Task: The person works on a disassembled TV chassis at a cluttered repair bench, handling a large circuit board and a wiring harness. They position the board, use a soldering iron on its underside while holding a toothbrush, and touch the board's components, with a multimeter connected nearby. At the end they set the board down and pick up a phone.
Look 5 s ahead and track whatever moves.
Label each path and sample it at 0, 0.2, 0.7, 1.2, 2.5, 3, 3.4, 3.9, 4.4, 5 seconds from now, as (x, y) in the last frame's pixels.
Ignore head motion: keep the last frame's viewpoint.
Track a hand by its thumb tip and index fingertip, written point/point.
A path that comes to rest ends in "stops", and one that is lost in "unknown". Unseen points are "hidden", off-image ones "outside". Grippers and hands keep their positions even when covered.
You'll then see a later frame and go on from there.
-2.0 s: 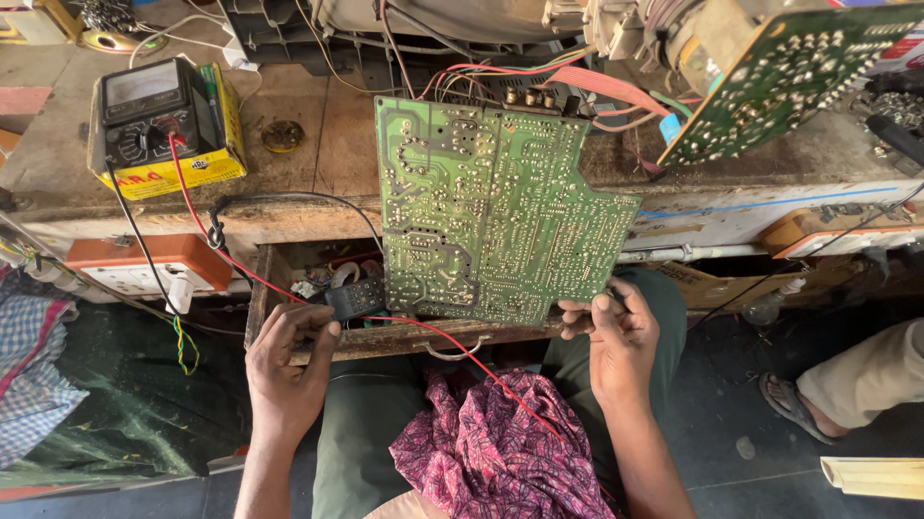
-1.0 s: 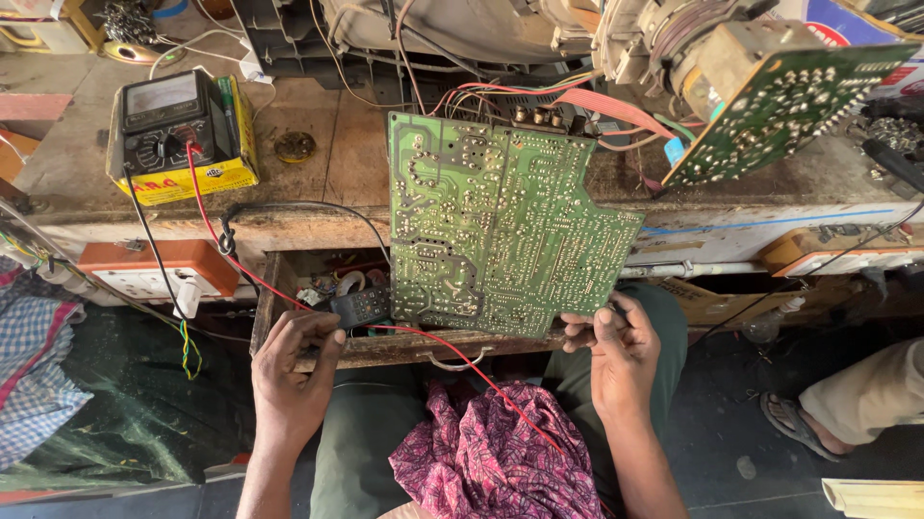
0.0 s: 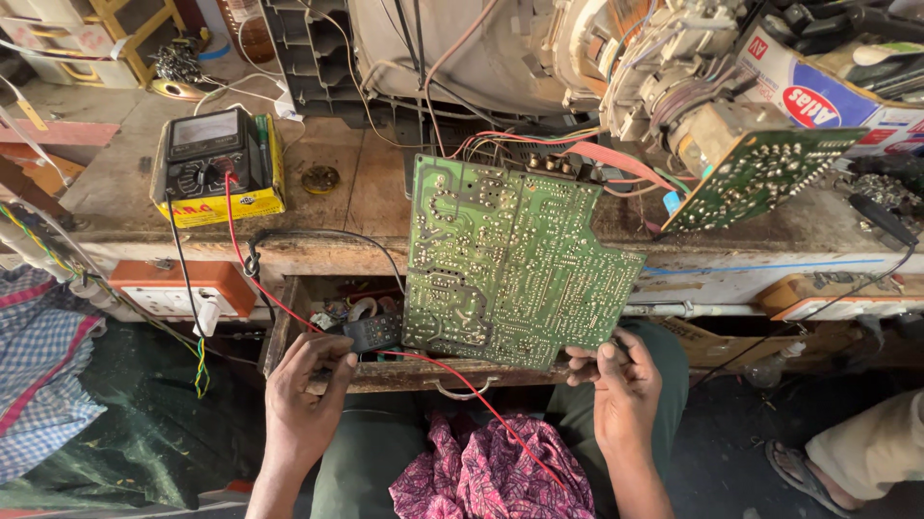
green solder wire spool: hidden hidden hidden hidden hidden hidden hidden (384, 352) (331, 331) (309, 342)
black-handled soldering iron: (871, 211) (871, 211) (871, 211) hidden hidden hidden hidden (822, 263) (819, 266) (817, 269)
right hand: (606, 349)/(602, 327) (606, 348)/(601, 326) (608, 348)/(603, 326) (610, 350)/(606, 331) (676, 181)/(674, 186) unknown

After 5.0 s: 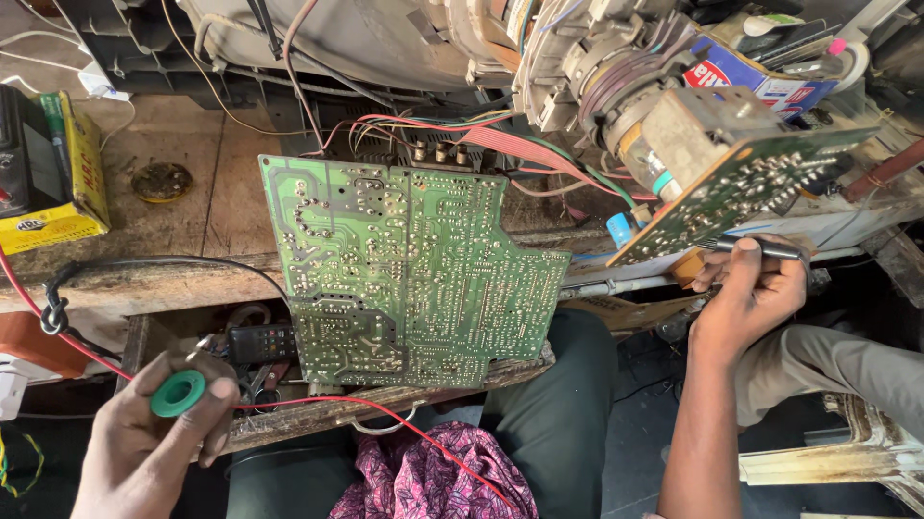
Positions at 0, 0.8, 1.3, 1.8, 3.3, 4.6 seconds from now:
green solder wire spool: (179, 394) (307, 441) (361, 429) (425, 416) (340, 288) (346, 281)
black-handled soldering iron: (729, 244) (732, 287) (554, 341) (546, 320) (558, 280) (564, 278)
left hand: (227, 388)/(222, 383) (307, 439)/(310, 397) (489, 436)/(477, 432) (465, 415)/(462, 408) (371, 259)/(370, 252) (375, 253)/(372, 245)
right hand: (747, 241)/(742, 249) (775, 304)/(780, 308) (597, 398)/(562, 375) (541, 373)/(563, 350) (595, 324)/(595, 284) (601, 320)/(601, 281)

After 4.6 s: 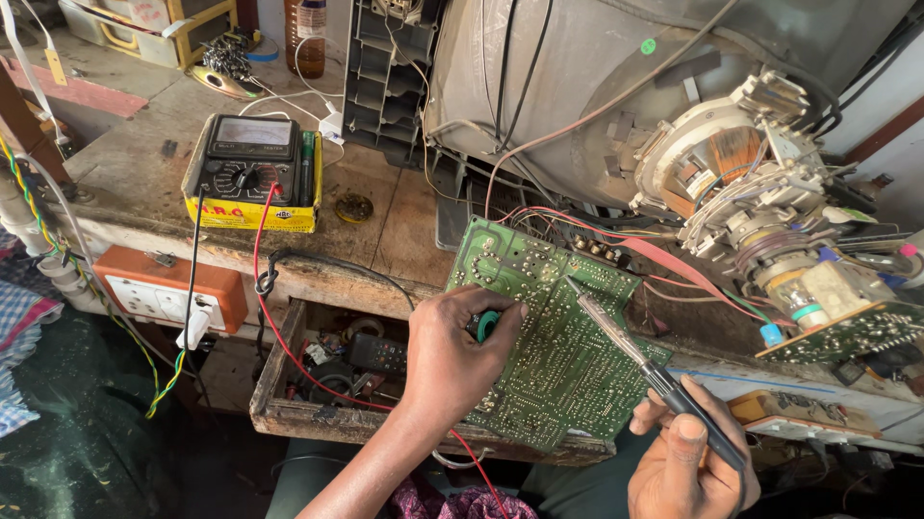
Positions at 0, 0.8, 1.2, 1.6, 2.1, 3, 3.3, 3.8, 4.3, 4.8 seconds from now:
green solder wire spool: (487, 326) (477, 330) (421, 351) (394, 363) (384, 366) (362, 387) (359, 389) stops
black-handled soldering iron: (657, 378) (655, 377) (655, 378) (648, 380) (652, 373) (695, 324) stops
left hand: (518, 311)/(514, 305) (512, 310)/(507, 307) (463, 329)/(459, 327) (435, 342)/(433, 340) (427, 344)/(425, 341) (397, 359)/(397, 359) (397, 363)/(397, 365) stops
right hand: (689, 421)/(688, 390) (687, 420)/(687, 389) (689, 431)/(686, 397) (682, 431)/(680, 396) (690, 423)/(687, 392) (754, 347)/(739, 329) (760, 346)/(741, 328) (755, 345)/(736, 329) (757, 348)/(740, 333) (756, 352)/(737, 337)

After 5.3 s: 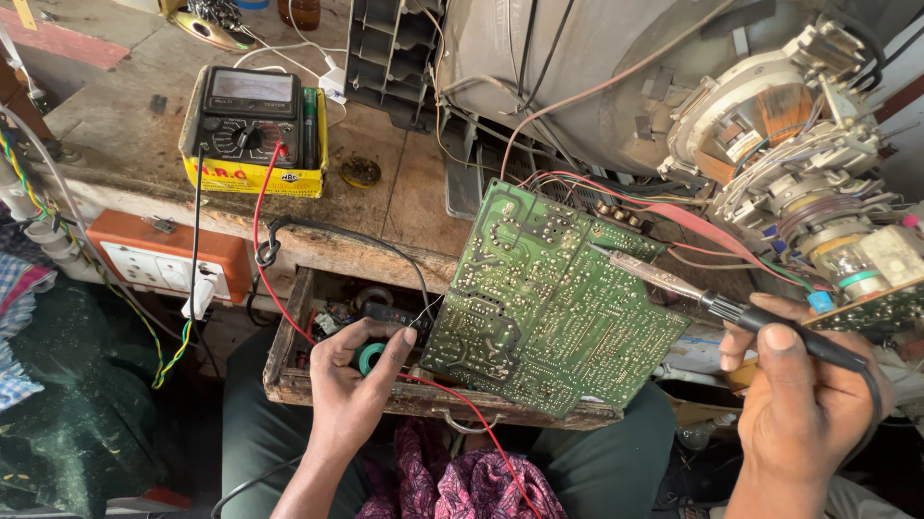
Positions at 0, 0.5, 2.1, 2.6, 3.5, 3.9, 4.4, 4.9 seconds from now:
green solder wire spool: (370, 359) (371, 361) (375, 223) stops
black-handled soldering iron: (712, 301) (706, 320) hidden (678, 373) (755, 413) (809, 441) (632, 376) (612, 340)
white and purple toothbrush: hidden hidden hidden hidden (722, 457) (546, 473) (406, 331) (406, 330)
left hand: (409, 333)/(410, 338) (409, 335)/(409, 340) (390, 239)/(387, 196) (403, 247)/(394, 206) (562, 504)/(566, 492) (582, 484)/(591, 481) (417, 353)/(430, 379) (415, 348)/(426, 376)
right hand: (774, 334)/(763, 324) (753, 349)/(754, 329) (822, 470)/(797, 450) (632, 420)/(661, 398) (729, 440)/(781, 431) (623, 462)/(650, 432) (633, 415)/(656, 381) (612, 377)/(637, 345)

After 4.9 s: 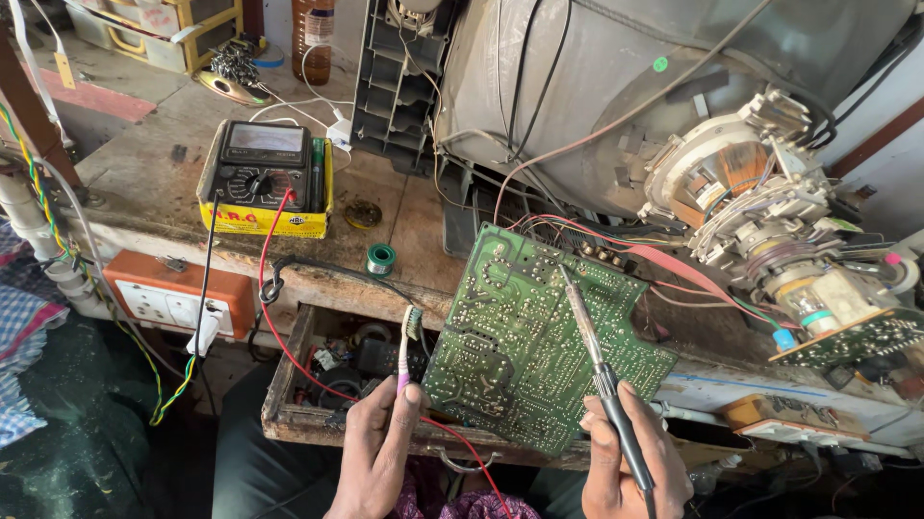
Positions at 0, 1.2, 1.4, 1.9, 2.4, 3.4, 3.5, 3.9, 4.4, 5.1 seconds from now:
large green circuit board: (543, 342) (543, 342) (543, 342) (543, 342) (543, 342) (543, 342) (543, 342) (543, 342) (543, 342) (526, 327)
black-handled soldering iron: (603, 378) (596, 379) (601, 376) (634, 370) (634, 370) (692, 391) (691, 392) (767, 445) (774, 456) (637, 357)
white and purple toothbrush: (403, 368) (409, 367) (427, 353) (477, 292) (508, 272) (506, 282) (511, 306) (428, 286) (437, 293) (416, 293)
left hand: (411, 386)/(422, 414) (417, 386)/(431, 400) (430, 370)/(435, 371) (463, 311)/(461, 313) (497, 285)/(489, 273) (492, 301)/(485, 300) (493, 313)/(486, 310) (419, 308)/(418, 301) (428, 315)/(434, 299) (447, 322)/(446, 301)
right hand: (604, 415)/(628, 383) (593, 412)/(619, 385) (604, 418)/(627, 383) (659, 412)/(657, 371) (661, 409)/(657, 371) (738, 448)/(714, 415) (745, 457)/(719, 418) (805, 483)/(768, 471) (816, 501)/(776, 489) (686, 388)/(667, 363)

